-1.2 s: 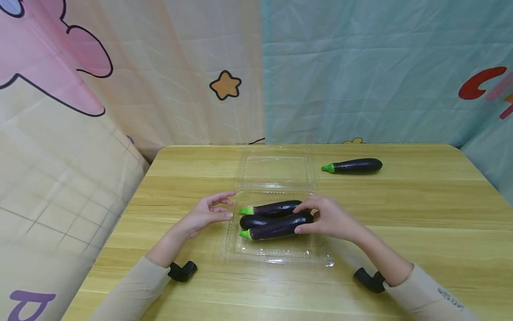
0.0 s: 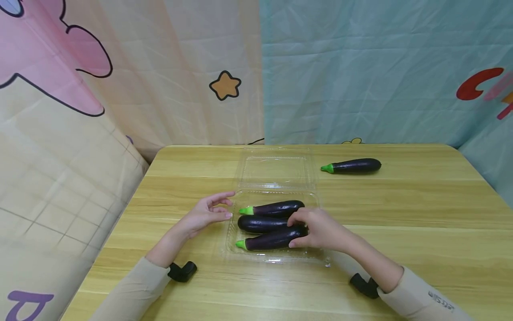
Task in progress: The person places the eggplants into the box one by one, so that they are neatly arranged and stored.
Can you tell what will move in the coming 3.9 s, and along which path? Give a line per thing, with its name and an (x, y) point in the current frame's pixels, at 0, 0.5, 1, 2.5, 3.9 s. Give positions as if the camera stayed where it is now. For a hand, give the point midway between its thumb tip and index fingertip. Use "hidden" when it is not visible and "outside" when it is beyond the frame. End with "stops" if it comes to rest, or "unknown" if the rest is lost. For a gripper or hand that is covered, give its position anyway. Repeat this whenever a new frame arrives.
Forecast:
right hand: (287, 238) (288, 241) (289, 238) (317, 206) (354, 186)

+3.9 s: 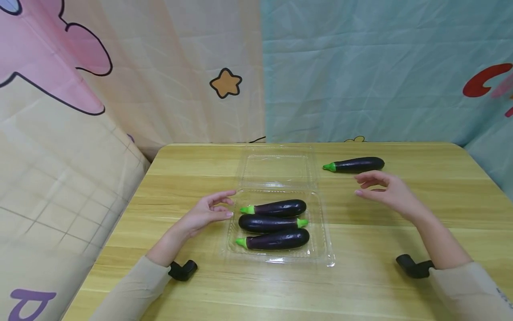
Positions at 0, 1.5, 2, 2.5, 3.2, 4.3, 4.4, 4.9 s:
right hand: (357, 186) (378, 163) (378, 159) (376, 156) (366, 158) (368, 162) stops

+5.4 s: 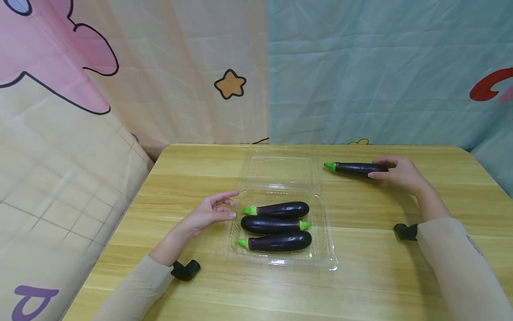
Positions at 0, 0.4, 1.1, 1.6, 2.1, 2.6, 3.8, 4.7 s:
purple eggplant with green stem: (358, 169) (357, 170) (359, 173) (354, 177) (342, 182) (329, 191) (301, 206) (282, 211)
right hand: (370, 167) (371, 168) (375, 172) (370, 175) (358, 181) (345, 190) (313, 205) (297, 209)

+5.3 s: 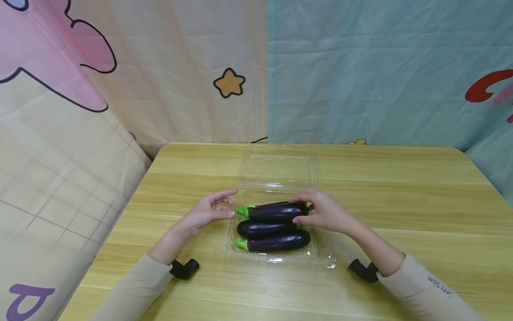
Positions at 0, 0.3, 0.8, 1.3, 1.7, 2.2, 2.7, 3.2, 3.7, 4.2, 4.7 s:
right hand: (290, 212) (291, 213) (293, 214) (300, 207) (311, 194) (323, 185) stops

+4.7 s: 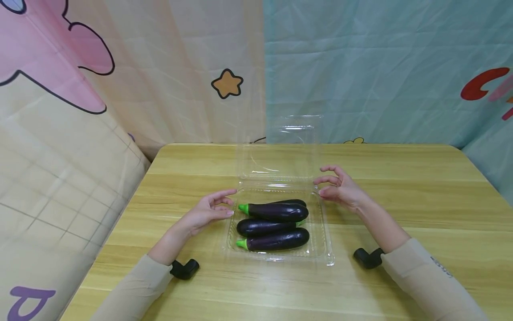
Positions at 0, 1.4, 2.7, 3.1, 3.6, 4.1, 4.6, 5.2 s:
clear plastic clamshell box with hinged lid: (278, 196) (278, 204) (277, 218) (278, 220) stops
right hand: (319, 182) (319, 189) (323, 196) (320, 193) (320, 192) (320, 191) (324, 203) (326, 220)

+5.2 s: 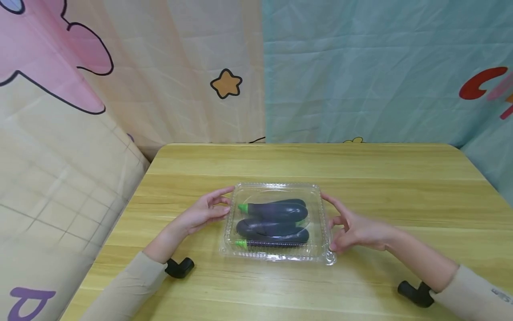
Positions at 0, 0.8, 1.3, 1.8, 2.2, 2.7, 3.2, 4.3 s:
left hand: (229, 200) (229, 202) (225, 213) (226, 219) stops

